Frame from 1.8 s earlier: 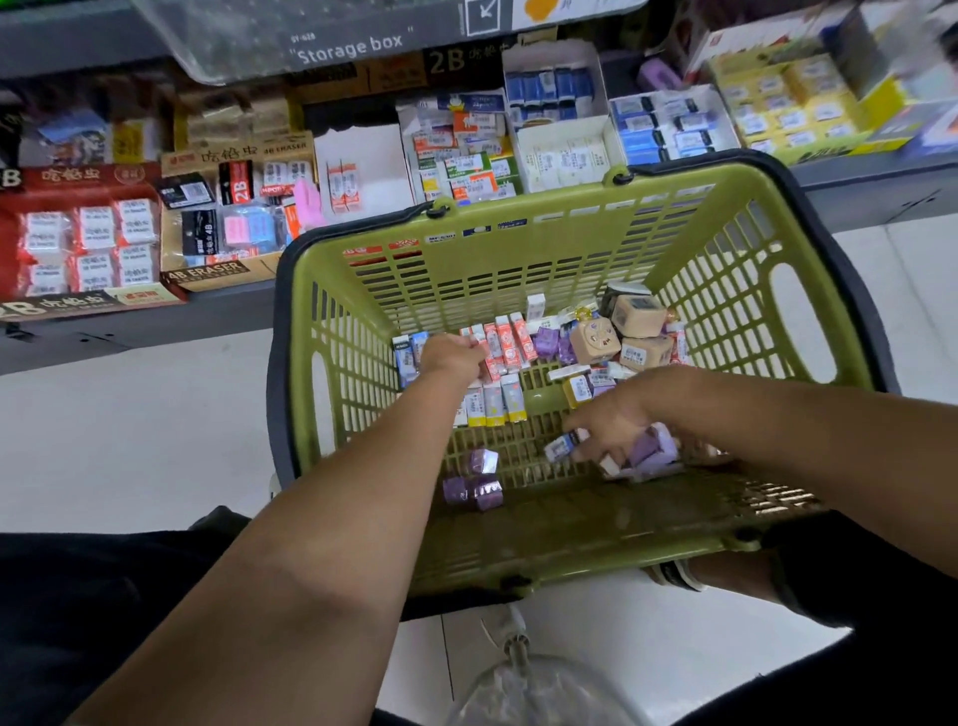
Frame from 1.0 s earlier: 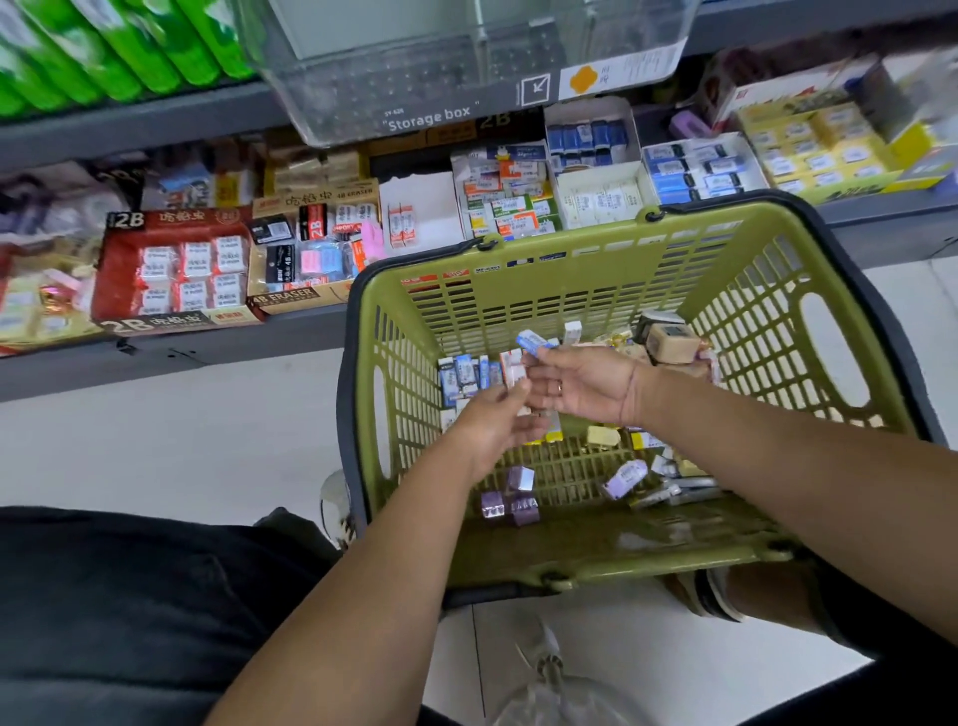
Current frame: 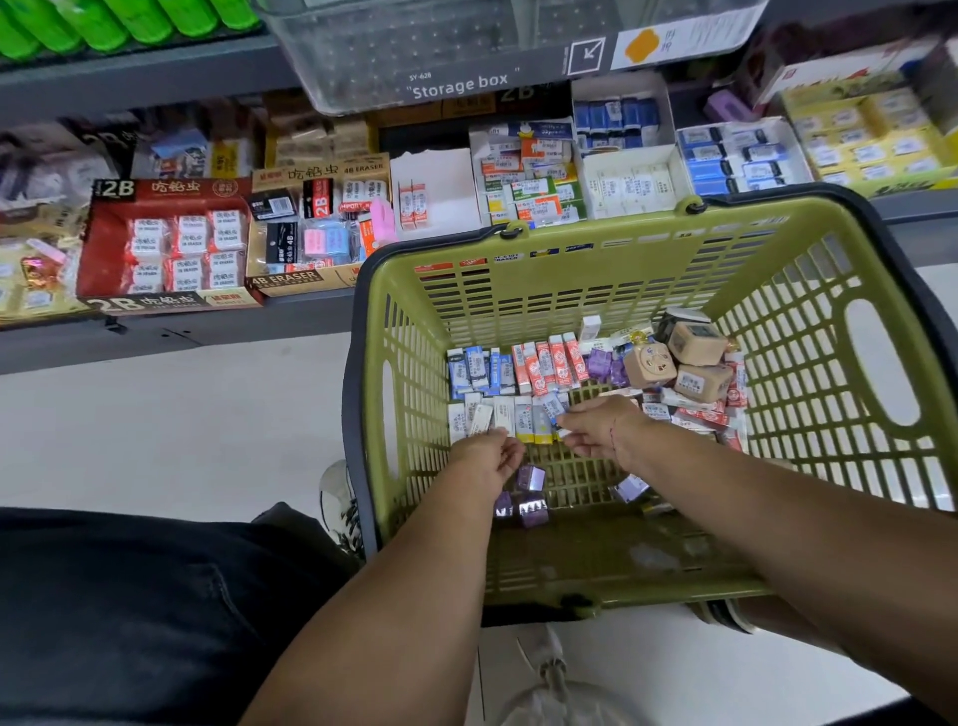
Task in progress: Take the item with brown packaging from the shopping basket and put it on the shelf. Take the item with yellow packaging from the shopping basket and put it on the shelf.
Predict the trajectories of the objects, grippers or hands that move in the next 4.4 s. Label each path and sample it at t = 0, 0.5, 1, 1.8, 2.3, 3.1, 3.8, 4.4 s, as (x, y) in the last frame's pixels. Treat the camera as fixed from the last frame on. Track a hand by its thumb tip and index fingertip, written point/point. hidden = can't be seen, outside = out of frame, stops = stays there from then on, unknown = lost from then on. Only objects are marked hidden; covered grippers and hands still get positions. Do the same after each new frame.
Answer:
blue and white eraser: (552, 407) (496, 367) (490, 363) (499, 366) stops
red and white eraser: hidden hidden hidden hidden hidden hidden (700, 436) (711, 391)
left hand: (510, 434)/(513, 436) (492, 424)/(499, 425) (475, 417)/(492, 424) (471, 415)/(492, 414) (487, 421)/(501, 418) (665, 450)/(636, 394) (678, 453)/(655, 433) (684, 407)/(655, 406)
right hand: (554, 422)/(561, 416) (498, 378)/(504, 374) (497, 373)/(495, 370) (512, 416)/(496, 390) (513, 417)/(502, 387) (688, 460)/(671, 378) (678, 479)/(665, 414) (680, 432)/(676, 402)

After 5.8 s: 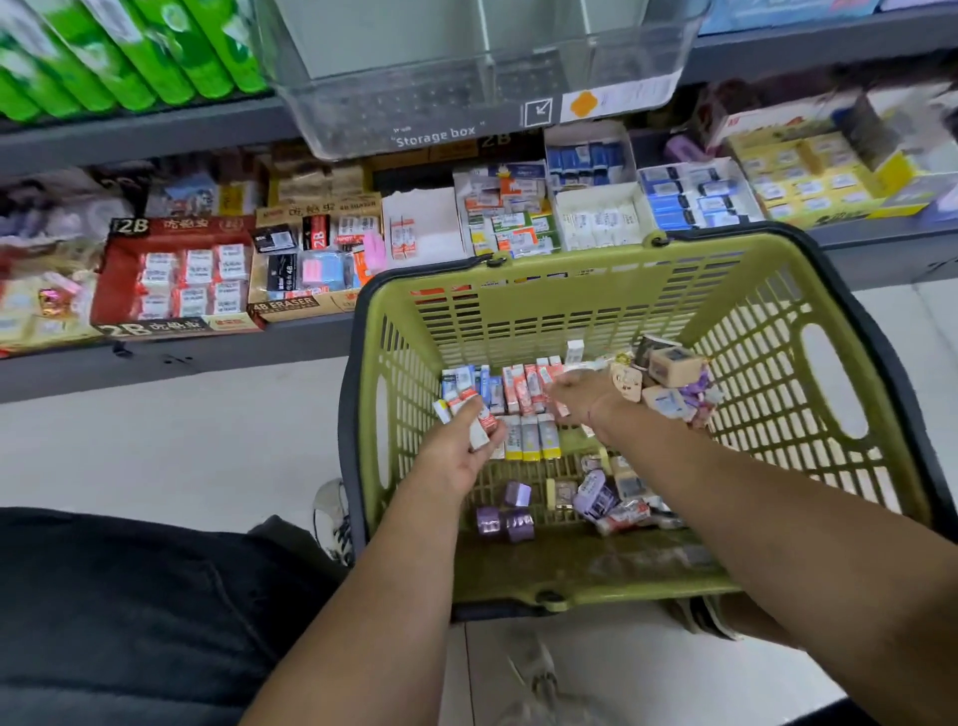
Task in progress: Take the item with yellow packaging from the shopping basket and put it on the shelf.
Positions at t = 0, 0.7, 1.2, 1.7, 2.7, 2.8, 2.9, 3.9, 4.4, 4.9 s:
red and white eraser: (482, 418) (506, 400) (571, 380) (555, 380) stops
red and white eraser: (467, 416) (489, 411) (502, 425) (506, 409) (458, 341) (446, 342) (449, 348) (494, 392) (555, 373) hidden
grey and yellow eraser: (446, 415) (468, 405) (481, 406) (482, 399) (426, 338) (412, 344) (417, 351) (464, 395) (475, 414) (484, 400)
left hand: (491, 402)/(486, 406) (513, 395)/(507, 400) (506, 400)/(505, 412) (513, 400)/(512, 401) (468, 339)/(464, 348) (458, 341)/(449, 347) (458, 348)/(460, 355) (501, 393)/(476, 395) (472, 392)/(485, 420) (470, 388)/(502, 402)
right hand: (548, 387)/(550, 389) (512, 366)/(515, 382) (568, 359)/(574, 371) (568, 358)/(564, 363) (503, 420)/(508, 426) (502, 418)/(506, 425) (502, 418)/(503, 424) (498, 372)/(495, 382) (549, 363)/(556, 375) (495, 383)/(497, 397)

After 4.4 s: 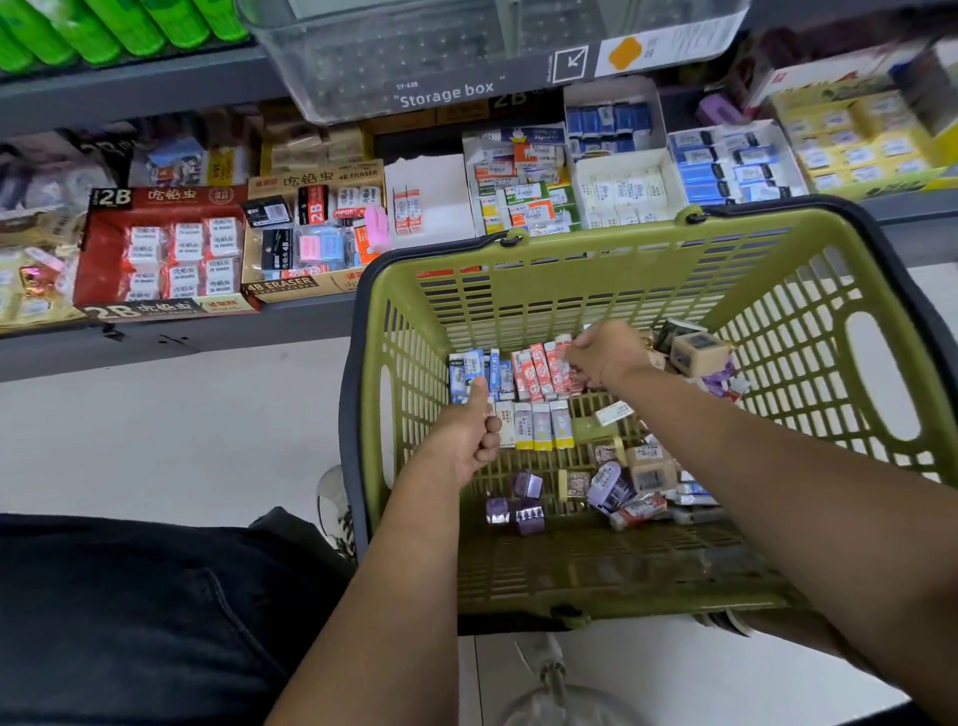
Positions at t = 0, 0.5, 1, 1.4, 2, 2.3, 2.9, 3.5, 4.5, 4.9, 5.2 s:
grey and yellow eraser: (485, 404) (495, 389) (551, 432) (540, 430) stops
red and white eraser: (638, 510) (638, 510) (638, 510) (638, 510) (638, 510) (630, 510) (615, 517) (557, 384) (536, 365) stops
grey and yellow eraser: hidden hidden hidden hidden hidden hidden hidden (588, 412) (586, 353) stops
left hand: (482, 381)/(496, 410) (480, 376)/(515, 392) (521, 422)/(514, 401) (523, 462)/(498, 404) (528, 464)/(499, 406) (529, 465)/(498, 407) (532, 462)/(499, 405) (537, 372)/(551, 396) (536, 358)/(521, 359) (537, 361)/(521, 360) (544, 361)/(525, 357)
right hand: (564, 348)/(571, 361) (507, 371)/(508, 385) (555, 421)/(560, 431) (555, 419)/(557, 431) (645, 485)/(623, 458) (642, 520)/(629, 497) (624, 521)/(643, 517) (554, 401)/(558, 399) (562, 358)/(587, 353) (572, 352)/(595, 348) (568, 354)/(589, 357)

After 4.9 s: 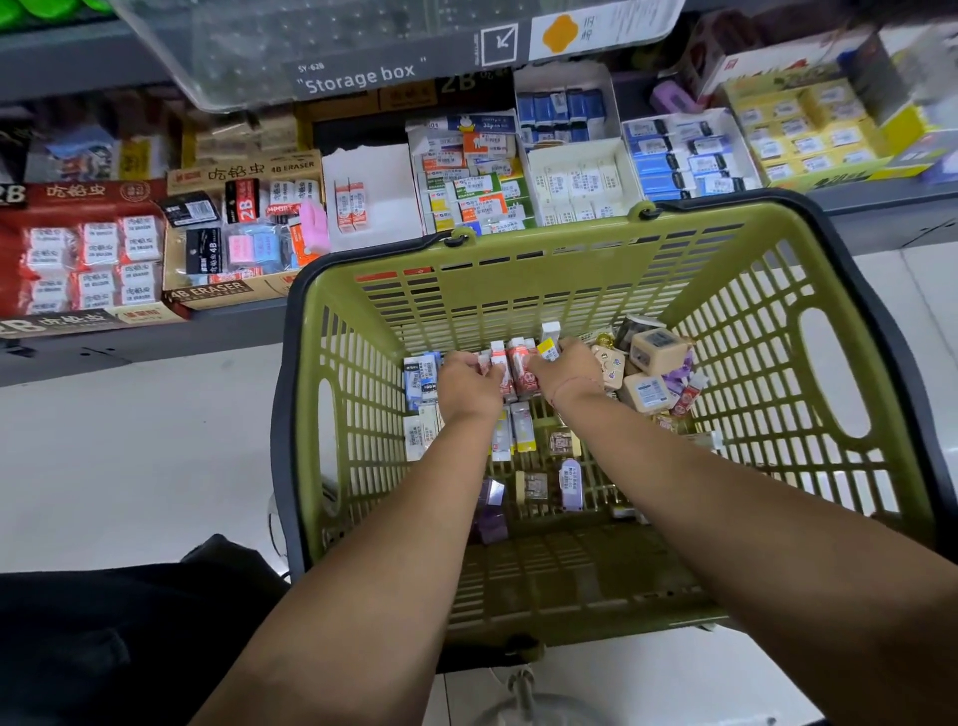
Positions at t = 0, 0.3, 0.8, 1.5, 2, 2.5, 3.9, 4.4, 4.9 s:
grey and yellow eraser: (548, 349) (544, 354) (548, 346) (517, 436) (519, 429) (519, 429) (519, 429) hidden hidden
blue and white eraser: hidden hidden hidden hidden (684, 490) (678, 486) (635, 492) (648, 456) (523, 405)
left hand: (495, 362)/(479, 361) (502, 362)/(484, 358) (489, 362)/(472, 352) (477, 451)/(462, 389) (487, 444)/(471, 388) (656, 489)/(645, 433) (595, 462)/(583, 455) (595, 425)/(570, 418) (517, 371)/(535, 373)
right hand: (531, 352)/(555, 346) (527, 354)/(550, 356) (535, 345)/(549, 346) (516, 422)/(523, 420) (579, 451)/(572, 447) (687, 513)/(651, 452) (638, 529)/(637, 495) (640, 491)/(641, 426) (500, 447)/(486, 386)

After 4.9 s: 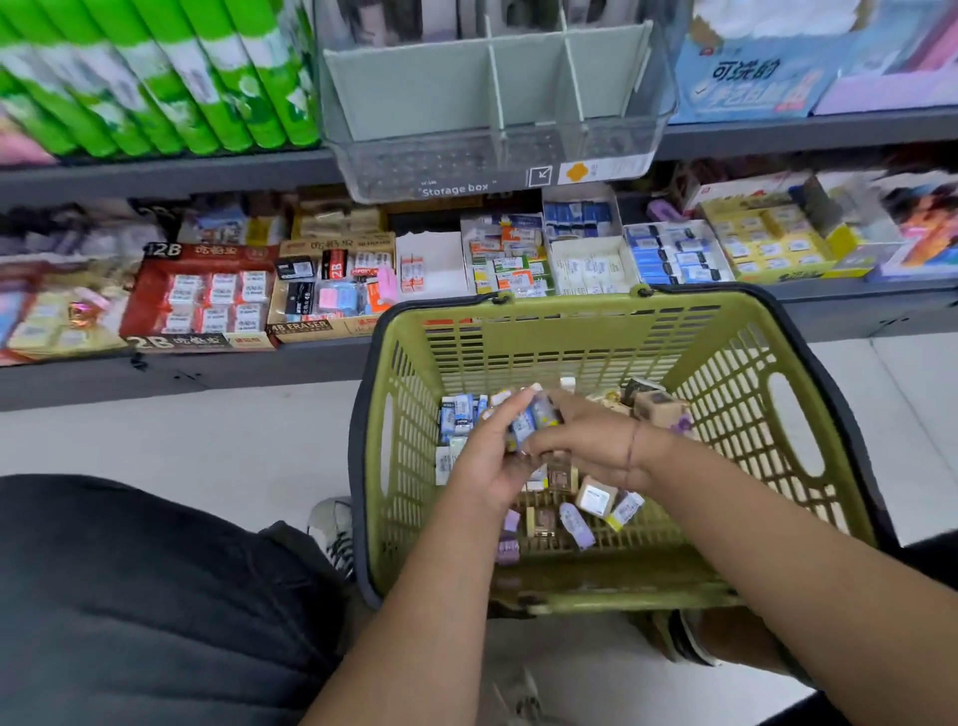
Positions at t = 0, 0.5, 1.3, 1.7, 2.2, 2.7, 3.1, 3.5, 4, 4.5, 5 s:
blue and white eraser: (542, 413) (532, 430) (460, 412) (449, 408) (449, 408) (449, 408) (449, 408) (449, 408) (449, 408) hidden hidden
blue eraser with yellow end: (522, 427) (480, 425) (373, 365) (388, 378) (384, 373) (387, 349) (409, 357) (437, 379) (478, 377) (463, 405) (467, 407)
grey and yellow eraser: hidden (486, 392) (386, 332) (404, 345) (454, 373) (512, 463) (532, 467) (511, 456) stops
grey and yellow eraser: hidden hidden hidden hidden hidden (374, 378) (397, 386) (419, 404) (389, 363) (406, 352) (458, 397)
grey and yellow eraser: hidden hidden hidden hidden hidden hidden hidden hidden hidden (400, 339) (436, 382)
grey and yellow eraser: hidden (445, 397) (340, 328) (358, 334) (352, 334) (351, 327) (378, 327) (411, 344) (361, 320) (393, 349) (423, 375)
left hand: (537, 394)/(551, 396) (495, 393)/(492, 394) (397, 330)/(392, 323) (415, 347)/(410, 333) (411, 329)/(400, 327) (390, 299)/(402, 323) (416, 309)/(425, 331) (461, 333)/(460, 347) (399, 291)/(406, 317) (390, 300)/(418, 318) (471, 373)/(465, 374)
right hand: (522, 450)/(512, 408) (530, 437)/(527, 403) (452, 389)/(466, 402) (451, 369)/(448, 375) (460, 367)/(457, 369) (518, 442)/(520, 449) (539, 461)/(545, 456) (462, 344)/(463, 365) (470, 379)/(476, 380) (460, 394)/(470, 396) (453, 392)/(444, 381)

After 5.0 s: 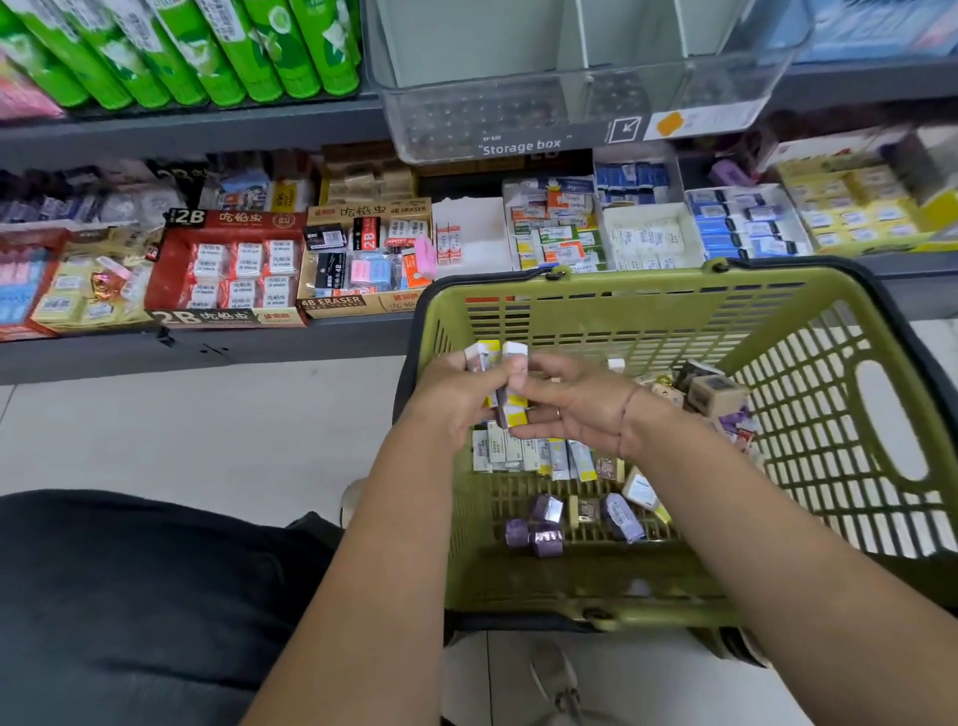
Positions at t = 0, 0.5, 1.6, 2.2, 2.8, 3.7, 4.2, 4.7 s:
grey and yellow eraser: (513, 385) (598, 439) (588, 451) (590, 451) (590, 451) (590, 451) (590, 451) hidden
grey and yellow eraser: (488, 367) (483, 361) (494, 366) (537, 382) (568, 445) hidden hidden hidden
grey and yellow eraser: (473, 359) (463, 350) (474, 354) (505, 388) (491, 377) (508, 384) (605, 440) (589, 453)
left hand: (527, 358)/(520, 359) (501, 357)/(501, 363) (511, 361)/(503, 362) (542, 381)/(545, 384) (522, 376)/(518, 381) (521, 364)/(520, 367) (545, 425)/(544, 431) (539, 459)/(546, 450)
right hand: (507, 379)/(494, 365) (587, 452)/(597, 441) (586, 465)/(597, 467) (552, 367)/(546, 371) (566, 432)/(574, 434) (540, 364)/(536, 385) (606, 433)/(604, 430) (580, 443)/(598, 435)

